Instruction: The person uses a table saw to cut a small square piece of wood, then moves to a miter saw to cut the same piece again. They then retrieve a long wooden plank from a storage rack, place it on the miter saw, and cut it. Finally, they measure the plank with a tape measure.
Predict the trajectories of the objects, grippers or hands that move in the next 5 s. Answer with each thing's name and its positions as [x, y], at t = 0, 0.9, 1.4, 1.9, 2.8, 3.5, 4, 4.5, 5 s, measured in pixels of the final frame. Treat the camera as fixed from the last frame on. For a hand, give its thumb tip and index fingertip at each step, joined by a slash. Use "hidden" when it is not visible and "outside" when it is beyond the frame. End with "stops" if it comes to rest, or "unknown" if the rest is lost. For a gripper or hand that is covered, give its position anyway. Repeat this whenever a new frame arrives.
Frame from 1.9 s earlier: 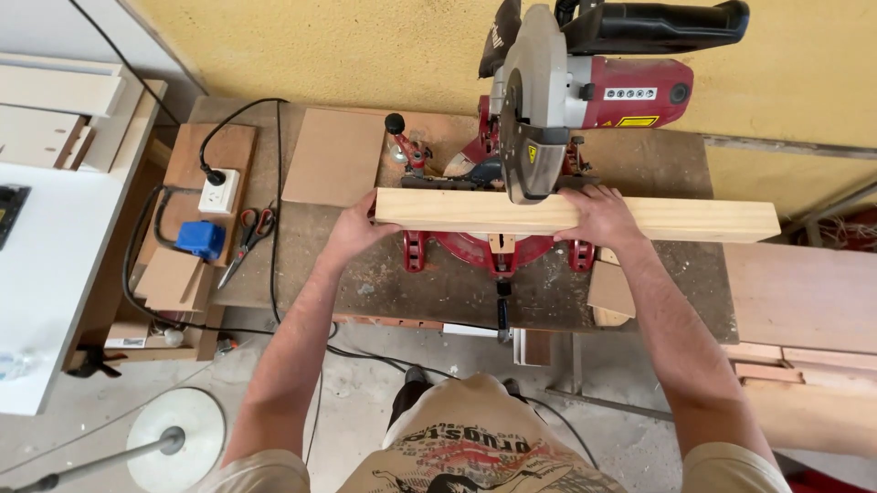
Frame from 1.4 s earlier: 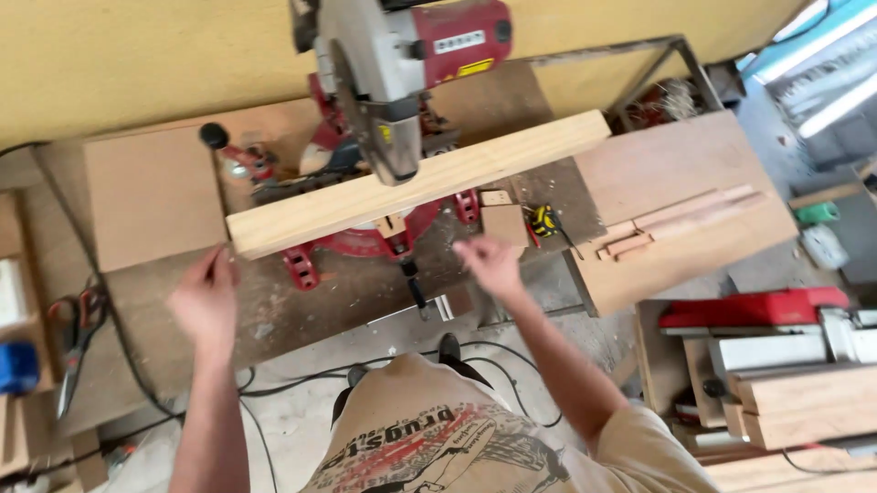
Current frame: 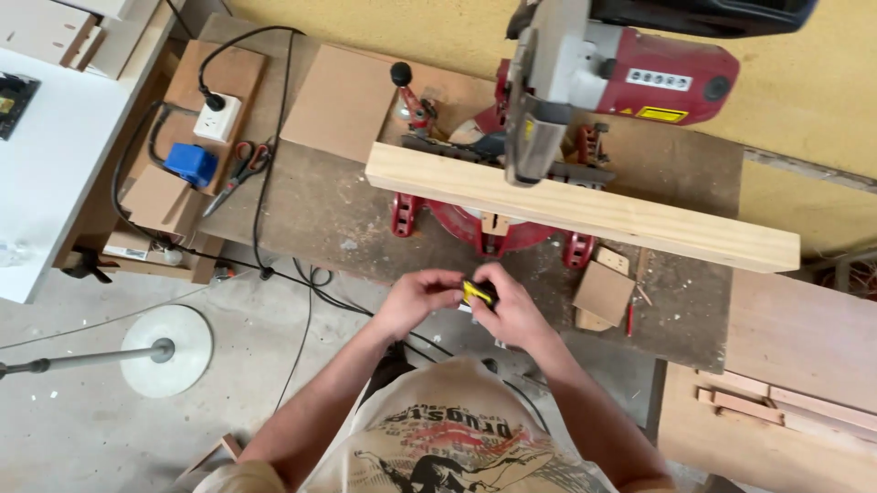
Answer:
yellow and black tape measure: [478, 293] [448, 174] [452, 173] [453, 170] [452, 170] [461, 176] stops
left hand: [460, 291]/[460, 275] [370, 157]/[368, 148] [371, 167]/[369, 155] [371, 166]/[369, 154] [367, 170]/[364, 154] [403, 224]/[391, 171] stops
right hand: [474, 297]/[478, 274] [452, 175]/[450, 168] [455, 173]/[452, 170] [458, 172]/[456, 169] [459, 174]/[457, 172] stops

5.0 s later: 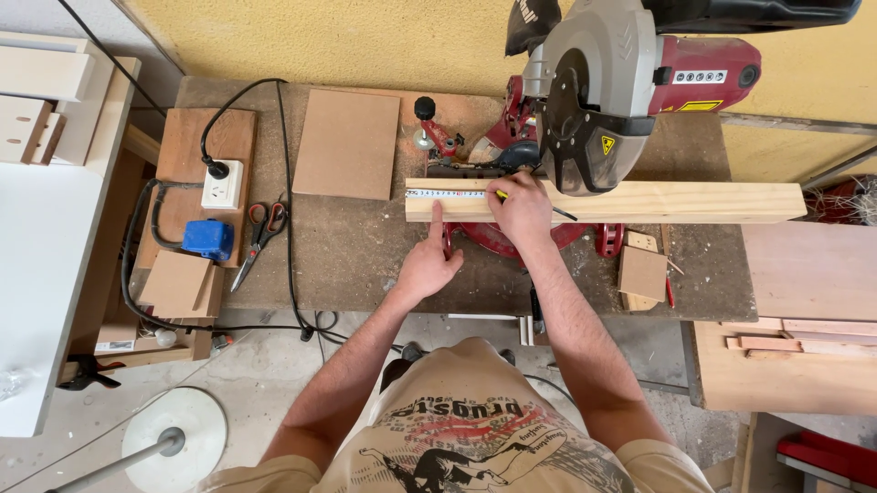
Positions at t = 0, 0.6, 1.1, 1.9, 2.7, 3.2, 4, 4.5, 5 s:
left hand: [462, 258]/[434, 205] [459, 258]/[433, 204] [399, 256]/[391, 263] [365, 258]/[352, 257] stops

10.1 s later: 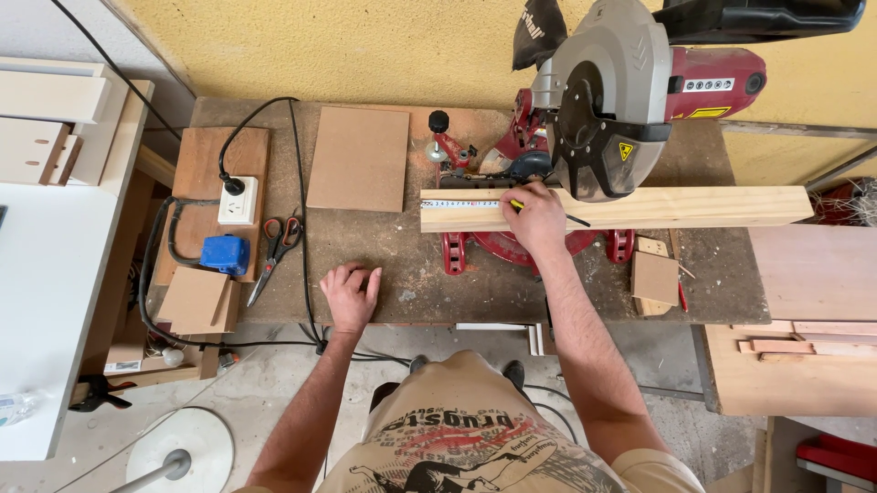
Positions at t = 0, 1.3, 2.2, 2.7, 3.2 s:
yellow and black tape measure: [517, 205] [517, 205] [516, 205] [515, 204] [501, 232]
left hand: [379, 270]/[371, 277] [379, 270]/[371, 277] [379, 269]/[371, 277] [396, 262]/[389, 265] [488, 239]/[492, 217]
right hand: [503, 203]/[503, 200] [504, 204]/[503, 200] [503, 203]/[504, 200] [503, 202]/[502, 199] [491, 224]/[491, 221]

